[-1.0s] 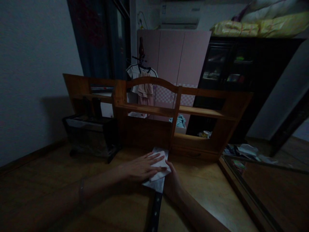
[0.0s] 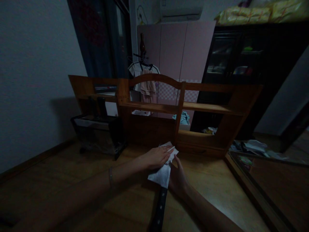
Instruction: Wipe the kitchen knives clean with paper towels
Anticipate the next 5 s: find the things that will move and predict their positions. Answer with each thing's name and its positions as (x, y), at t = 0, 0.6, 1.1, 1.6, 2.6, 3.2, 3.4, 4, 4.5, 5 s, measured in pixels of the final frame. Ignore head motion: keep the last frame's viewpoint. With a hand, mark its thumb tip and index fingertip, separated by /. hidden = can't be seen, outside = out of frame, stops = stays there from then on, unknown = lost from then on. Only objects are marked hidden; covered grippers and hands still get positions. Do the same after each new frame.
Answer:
white paper towel: (167, 155) (167, 164) (156, 159) (150, 168) (152, 176) (154, 170) (154, 166) (155, 176) (155, 173) (153, 157)
left hand: (171, 157)/(176, 151) (166, 166)/(175, 161) (154, 162)/(163, 157) (148, 168)/(159, 168) (150, 178)/(161, 180) (150, 175)/(161, 171) (150, 172)/(160, 167) (150, 183)/(162, 180) (151, 176)/(163, 171) (150, 163)/(158, 153)

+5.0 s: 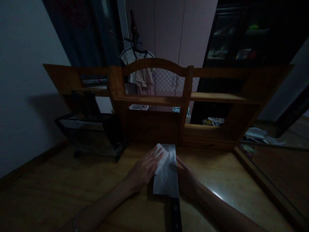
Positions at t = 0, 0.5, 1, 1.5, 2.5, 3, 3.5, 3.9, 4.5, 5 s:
steel cleaver with black handle: (169, 184) (170, 184) (169, 184) (168, 184) (164, 194) (166, 186) (166, 188) (166, 186) (166, 186) (168, 183)
white paper towel: (160, 159) (166, 176) (163, 163) (159, 158) (166, 168) (159, 160) (166, 177) (159, 161) (160, 166) (172, 180)
left hand: (158, 166)/(165, 154) (163, 183)/(175, 172) (162, 176)/(170, 162) (157, 164)/(165, 153) (165, 178)/(175, 165) (160, 166)/(166, 154) (166, 180)/(177, 172) (159, 166)/(167, 157) (160, 169)/(169, 164) (170, 193)/(182, 181)

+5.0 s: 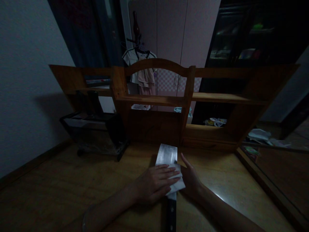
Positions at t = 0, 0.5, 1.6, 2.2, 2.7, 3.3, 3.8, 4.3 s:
white paper towel: (173, 180) (163, 163) (162, 165) (165, 177) (169, 176) (164, 166) (172, 186) (159, 166)
left hand: (170, 192)/(183, 181) (165, 173)/(170, 156) (163, 177)/(172, 161) (163, 189)/(176, 178) (170, 194)/(180, 176) (162, 180)/(171, 166) (170, 205)/(182, 192) (155, 170)/(166, 163)
right hand: (180, 156)/(169, 164) (181, 155)/(172, 162) (183, 154)/(171, 157) (181, 155)/(171, 160) (180, 156)/(175, 161) (181, 155)/(170, 158) (181, 155)/(175, 161) (181, 155)/(172, 158)

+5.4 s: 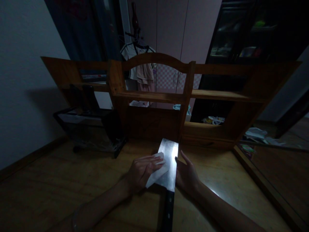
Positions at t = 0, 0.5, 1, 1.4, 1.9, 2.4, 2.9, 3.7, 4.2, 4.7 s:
white paper towel: (156, 169) (149, 176) (141, 169) (160, 156) (162, 178) (162, 165) (166, 176) (164, 170) (173, 176) (176, 165)
left hand: (153, 168)/(165, 168) (145, 156)/(155, 175) (142, 159)/(147, 163) (156, 164)/(168, 157) (158, 176)/(170, 188) (164, 173)/(172, 161) (163, 187)/(177, 178) (163, 182)/(172, 163) (171, 185)/(181, 170) (175, 171)/(184, 161)

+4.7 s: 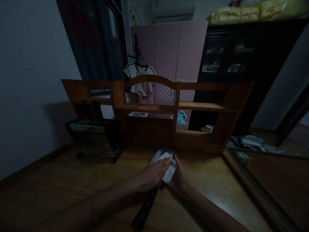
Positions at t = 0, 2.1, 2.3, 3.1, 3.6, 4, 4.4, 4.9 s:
white paper towel: (166, 167) (159, 167) (158, 167) (161, 168) (164, 161) (166, 157) (164, 158) (167, 163)

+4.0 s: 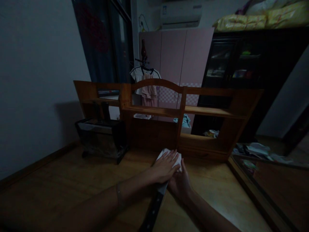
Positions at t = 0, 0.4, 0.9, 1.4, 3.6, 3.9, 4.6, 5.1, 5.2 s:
white paper towel: (170, 161) (168, 161) (171, 168) (168, 161) (167, 166) (159, 169) (155, 175) (163, 185) (160, 175)
left hand: (179, 167)/(181, 156) (173, 168)/(174, 155) (181, 177)/(181, 161) (177, 168)/(175, 153) (174, 179)/(174, 161) (163, 178)/(164, 160) (153, 187)/(162, 170) (161, 196)/(171, 178) (159, 184)/(168, 170)
right hand: (180, 159)/(169, 155) (180, 159)/(167, 160) (181, 160)/(170, 158) (180, 159)/(166, 158) (180, 158)/(164, 161) (180, 159)/(167, 166) stops

